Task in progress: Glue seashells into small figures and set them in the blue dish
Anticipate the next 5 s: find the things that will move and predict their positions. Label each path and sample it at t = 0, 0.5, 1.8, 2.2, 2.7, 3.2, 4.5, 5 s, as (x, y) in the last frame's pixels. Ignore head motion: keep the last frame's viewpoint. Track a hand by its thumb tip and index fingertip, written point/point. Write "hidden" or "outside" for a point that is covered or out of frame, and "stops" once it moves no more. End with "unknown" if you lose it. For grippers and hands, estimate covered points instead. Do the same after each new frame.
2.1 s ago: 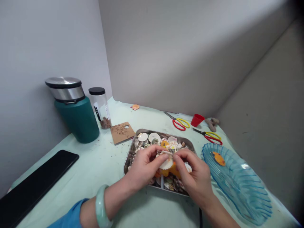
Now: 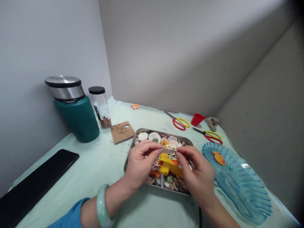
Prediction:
purple-speckled white scallop shell: (169, 151) (169, 145) (169, 145) (170, 147) (169, 152) (166, 154) (148, 142) (151, 143)
yellow hot glue gun: (168, 165) (168, 165) (168, 165) (168, 165) (168, 165) (168, 165) (166, 162) (183, 147)
left hand: (162, 149)/(164, 149) (162, 147)/(159, 147) (163, 148)/(162, 148) (164, 146)/(162, 150) (166, 155)/(166, 149) (164, 147)/(164, 151) (151, 137)/(147, 140) (152, 139)/(149, 143)
right hand: (179, 155)/(177, 153) (178, 156)/(177, 155) (179, 155)/(177, 153) (181, 155)/(178, 157) (181, 152)/(178, 159) (177, 155)/(177, 157) (170, 170)/(172, 158) (178, 154)/(177, 148)

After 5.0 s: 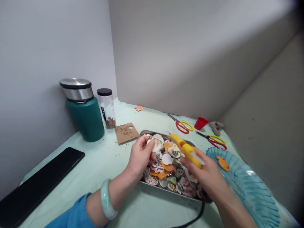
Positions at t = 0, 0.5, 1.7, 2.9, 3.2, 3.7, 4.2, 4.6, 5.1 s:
purple-speckled white scallop shell: (155, 145) (156, 148) (157, 149) (158, 149) (159, 150) (159, 150) (157, 149) stops
yellow hot glue gun: (187, 150) (181, 160) (181, 162) (181, 163) (180, 164) (179, 164) (179, 164) (182, 164) (182, 164)
left hand: (156, 141)/(153, 144) (157, 143)/(157, 146) (159, 145)/(160, 150) (160, 144)/(160, 149) (162, 145)/(163, 150) (161, 145)/(162, 150) (159, 145)/(160, 150) (160, 145)/(161, 149) (160, 145)/(161, 146)
right hand: (182, 157)/(181, 151) (174, 166)/(172, 161) (172, 166)/(175, 167) (173, 168)/(174, 167) (172, 168)/(175, 167) (172, 168)/(174, 167) (172, 168)/(174, 169) (172, 168)/(176, 169) (171, 167)/(177, 171)

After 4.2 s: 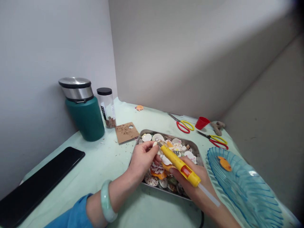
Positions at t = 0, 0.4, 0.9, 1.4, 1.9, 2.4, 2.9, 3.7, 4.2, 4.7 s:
purple-speckled white scallop shell: (158, 149) (158, 149) (158, 148) (158, 145) (157, 144) (157, 143) (157, 144) (157, 143) (158, 146) (168, 156)
yellow hot glue gun: (180, 165) (183, 165) (183, 164) (184, 163) (184, 162) (183, 162) (183, 162) (183, 163) (183, 164) (189, 162)
left hand: (160, 145)/(161, 150) (161, 145)/(161, 149) (160, 145)/(162, 146) (160, 145)/(160, 147) (158, 143)/(158, 145) (159, 143)/(157, 146) (159, 142)/(157, 144) (159, 143)/(158, 144) (162, 147)/(161, 150) (170, 155)/(168, 158)

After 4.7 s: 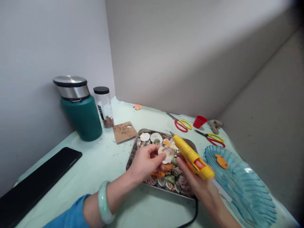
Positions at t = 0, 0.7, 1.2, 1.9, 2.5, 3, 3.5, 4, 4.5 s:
purple-speckled white scallop shell: (166, 155) (170, 157) (170, 158) (158, 143) (169, 157) (170, 160) (171, 164) (172, 160) (173, 154)
yellow hot glue gun: (187, 160) (196, 157) (184, 159) (171, 162) (172, 167) stops
left hand: (168, 154)/(166, 157) (172, 159)/(169, 161) (174, 160)/(169, 163) (160, 144)/(156, 150) (171, 157)/(166, 160) (168, 149)/(165, 157) (169, 151)/(166, 160) (167, 151)/(167, 153) (167, 151)/(168, 151)

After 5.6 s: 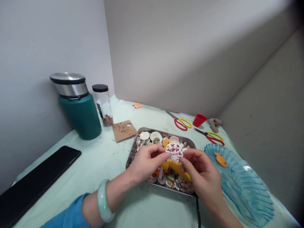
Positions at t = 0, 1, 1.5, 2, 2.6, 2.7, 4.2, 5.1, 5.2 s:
purple-speckled white scallop shell: (174, 151) (177, 159) (176, 158) (177, 162) (177, 161) (178, 160) (171, 164) stops
left hand: (172, 154)/(169, 158) (170, 157)/(172, 153) (173, 160)/(172, 159) (177, 168)/(174, 165) (177, 166)/(172, 165) (176, 165)/(172, 158) (170, 152)/(168, 158) stops
right hand: (182, 158)/(184, 155) (185, 162)/(182, 159) (180, 164)/(178, 162) (179, 168)/(177, 167) (179, 168)/(177, 168) (181, 166)/(178, 165) (180, 162)/(181, 169) (182, 163)/(180, 168) (183, 164)/(180, 168)

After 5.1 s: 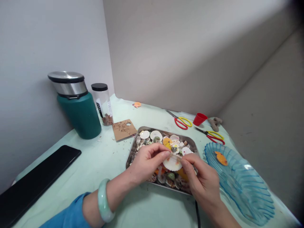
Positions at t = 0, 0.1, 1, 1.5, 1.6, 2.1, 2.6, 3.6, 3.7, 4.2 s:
left hand: (171, 153)/(171, 156) (170, 152)/(170, 156) (171, 154)/(173, 156) (171, 156)/(170, 154) (170, 155)/(170, 155) (170, 156)/(171, 157) (173, 156)/(171, 155) (173, 158)/(173, 162) (174, 160)/(175, 160) (173, 159)/(176, 160)

